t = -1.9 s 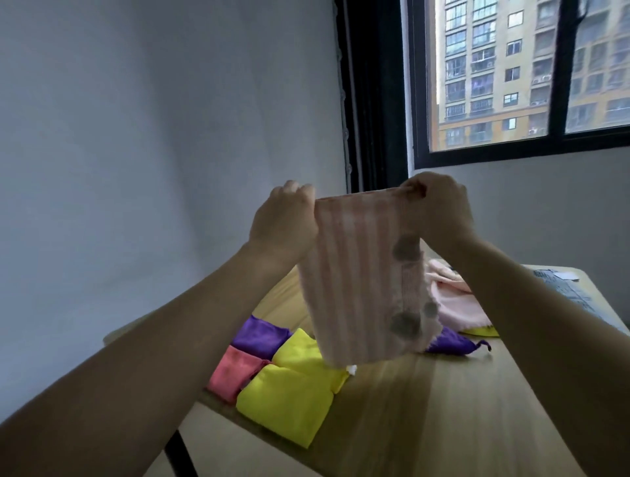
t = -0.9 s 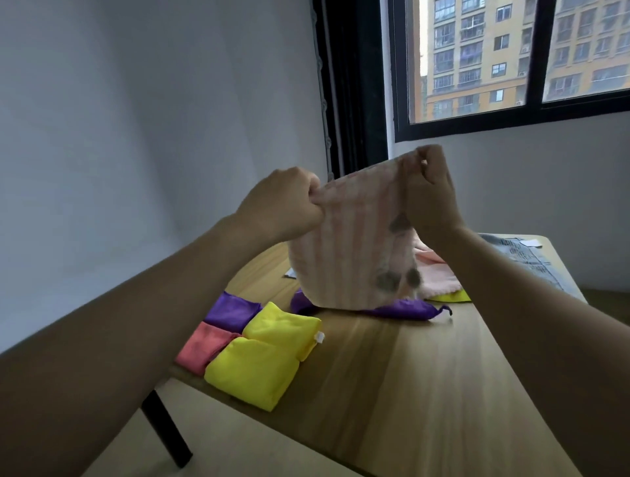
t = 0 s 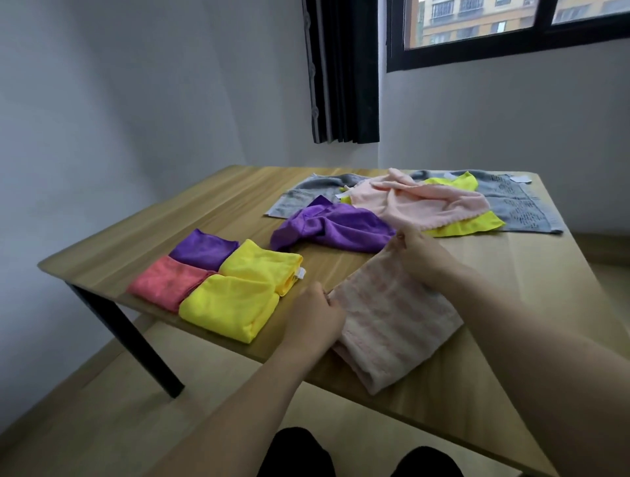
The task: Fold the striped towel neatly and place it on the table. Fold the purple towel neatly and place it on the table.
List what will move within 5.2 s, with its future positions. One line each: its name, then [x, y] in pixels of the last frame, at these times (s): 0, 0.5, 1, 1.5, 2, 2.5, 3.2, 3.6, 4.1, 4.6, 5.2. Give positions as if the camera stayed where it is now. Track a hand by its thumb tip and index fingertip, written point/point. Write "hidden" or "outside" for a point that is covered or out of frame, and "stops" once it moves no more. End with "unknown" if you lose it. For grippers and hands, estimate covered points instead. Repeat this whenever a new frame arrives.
pink and white striped towel: [392, 315] [385, 328] [344, 328] [344, 328] [347, 312] [357, 297] [364, 297] [359, 304] [334, 333] [340, 341] [333, 323]
left hand: [333, 293]/[331, 295] [326, 303]/[324, 296] [300, 343]/[294, 325] [306, 372]/[323, 338] [312, 328]/[308, 336] [340, 272]/[335, 278] [339, 287]/[351, 275] [332, 297]/[349, 278] [303, 328]/[323, 304] [306, 324]/[324, 304] [329, 250]/[346, 241]
right hand: [396, 241]/[398, 241] [389, 256]/[390, 254] [362, 296]/[365, 287] [360, 376]/[362, 301] [364, 382]/[360, 344] [383, 277]/[379, 288] [387, 288]/[384, 268] [380, 293]/[388, 287] [352, 329]/[364, 311] [357, 301]/[367, 295] [404, 256]/[415, 241]

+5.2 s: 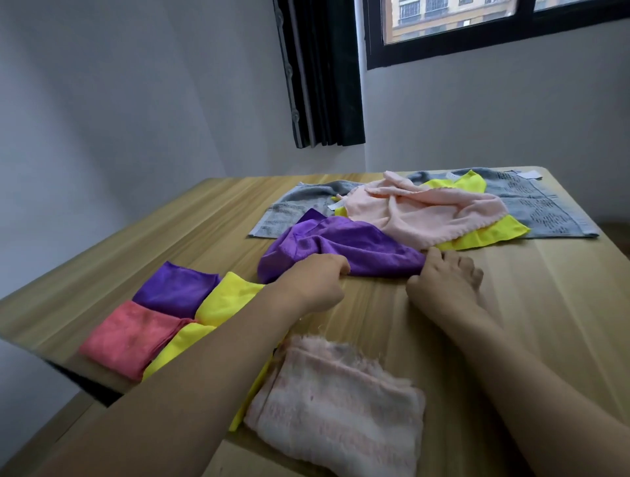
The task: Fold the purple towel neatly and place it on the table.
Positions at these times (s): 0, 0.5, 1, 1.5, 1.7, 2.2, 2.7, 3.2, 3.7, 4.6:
purple towel with hanging loop: [340, 246] [378, 236] [418, 264] [419, 266] [407, 263] [418, 259] [424, 264] [386, 239] [380, 212] [401, 224]
left hand: [332, 280]/[350, 266] [367, 211]/[396, 198] [400, 263]/[414, 250] [395, 235]/[396, 229] [377, 214]/[378, 209] [399, 239]/[403, 240] [421, 228]/[424, 229] [342, 171]/[345, 175] [366, 111]/[360, 128] [415, 147]/[416, 99]
right hand: [421, 278]/[430, 259] [425, 233]/[424, 228] [483, 182]/[469, 177] [473, 181]/[460, 188] [477, 182]/[460, 183] [483, 183]/[461, 180] [475, 185]/[453, 181] [469, 166]/[461, 155] [439, 152]/[439, 135] [436, 124]/[436, 132]

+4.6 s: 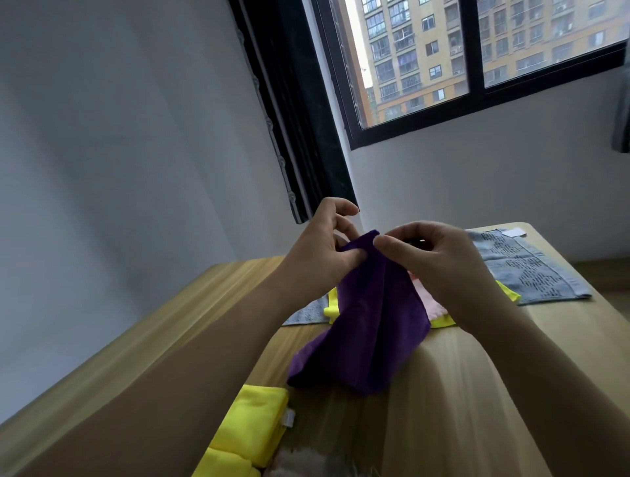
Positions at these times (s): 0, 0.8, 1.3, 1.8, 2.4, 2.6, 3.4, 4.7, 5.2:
purple towel with hanging loop: [372, 320] [357, 303] [262, 266] [247, 286] [295, 281] [304, 264] [400, 412] [400, 398] [405, 404]
left hand: [368, 250]/[360, 211] [319, 233]/[317, 241] [148, 104]/[185, 102] [54, 44]/[84, 47] [213, 145]/[220, 153] [255, 155]/[254, 163] [396, 459]/[379, 451] [364, 320]/[358, 310] [380, 317]/[375, 320]
right hand: [376, 235]/[380, 239] [397, 236]/[390, 238] [291, 83]/[272, 92] [216, 19]/outside [302, 123]/[297, 121] [321, 141]/[311, 132] [500, 417]/[497, 399] [440, 383]/[430, 381] [446, 397]/[430, 389]

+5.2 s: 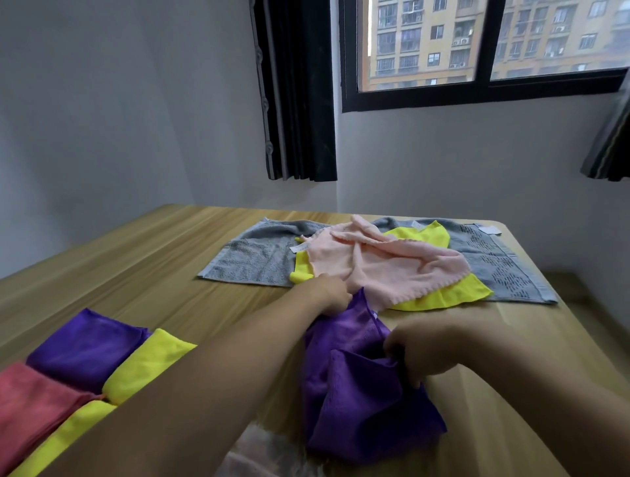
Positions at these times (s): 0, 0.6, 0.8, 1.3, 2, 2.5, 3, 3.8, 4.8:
purple towel with hanging loop: [362, 384] [355, 322] [373, 332] [350, 356] [379, 348] [403, 334] [378, 338] [374, 319] [273, 361]
left hand: [352, 291]/[343, 293] [346, 218]/[343, 233] [344, 205]/[362, 212] [325, 178]/[319, 138] [231, 116]/[256, 167] outside/[305, 267] [307, 229]/[304, 136] [317, 188]/[280, 240] [269, 254]/[233, 256]
right hand: [411, 384]/[394, 372] [421, 318]/[391, 313] [419, 279]/[384, 277] [424, 233]/[344, 235] [475, 220]/[387, 227] [419, 184]/[421, 201] [404, 222]/[399, 240] [446, 219]/[422, 214] [327, 264]/[339, 257]

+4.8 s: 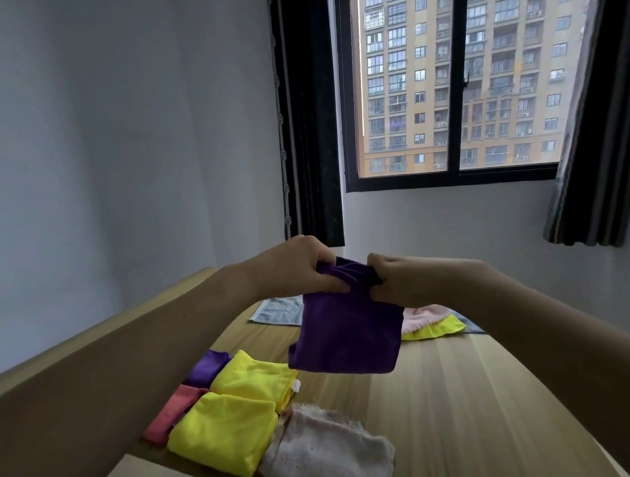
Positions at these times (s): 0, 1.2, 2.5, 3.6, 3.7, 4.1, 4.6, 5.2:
purple towel with hanging loop: [349, 325] [377, 305] [378, 365] [380, 358] [380, 357] [382, 357] [379, 357] [357, 384]
left hand: [351, 282]/[333, 285] [373, 304]/[362, 291] [366, 342]/[364, 353] [361, 341]/[363, 345] [351, 338]/[358, 344] [384, 321]/[368, 339] [369, 342]/[362, 349] [330, 360]/[327, 351]
right hand: [366, 289]/[372, 285] [396, 279]/[390, 283] [398, 354]/[398, 358] [395, 345]/[398, 349] [395, 345]/[399, 350] [398, 345]/[402, 349] [403, 350]/[397, 339] [370, 369]/[371, 370]

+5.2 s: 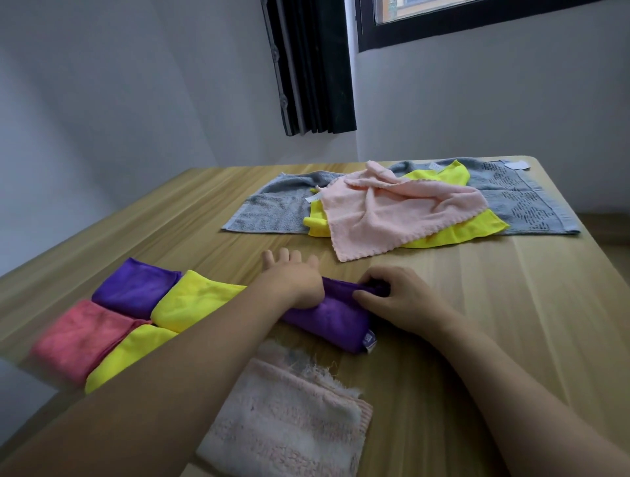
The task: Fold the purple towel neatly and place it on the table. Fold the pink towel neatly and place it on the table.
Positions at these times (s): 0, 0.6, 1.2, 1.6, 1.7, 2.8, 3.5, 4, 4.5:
purple towel with hanging loop: [333, 315] [311, 312] stops
light pink towel with scalloped edge: [394, 208] [394, 208] [402, 199] [369, 216] [363, 213] [107, 132] outside hidden hidden
left hand: [303, 281]/[305, 267] [326, 256]/[335, 249] [368, 210]/[365, 221] [322, 171]/[323, 176] [303, 150]/[307, 161] unknown
right hand: [355, 293]/[358, 294] [414, 259]/[417, 232] [415, 250]/[444, 209] [426, 241]/[435, 250] [419, 231]/[432, 256] unknown

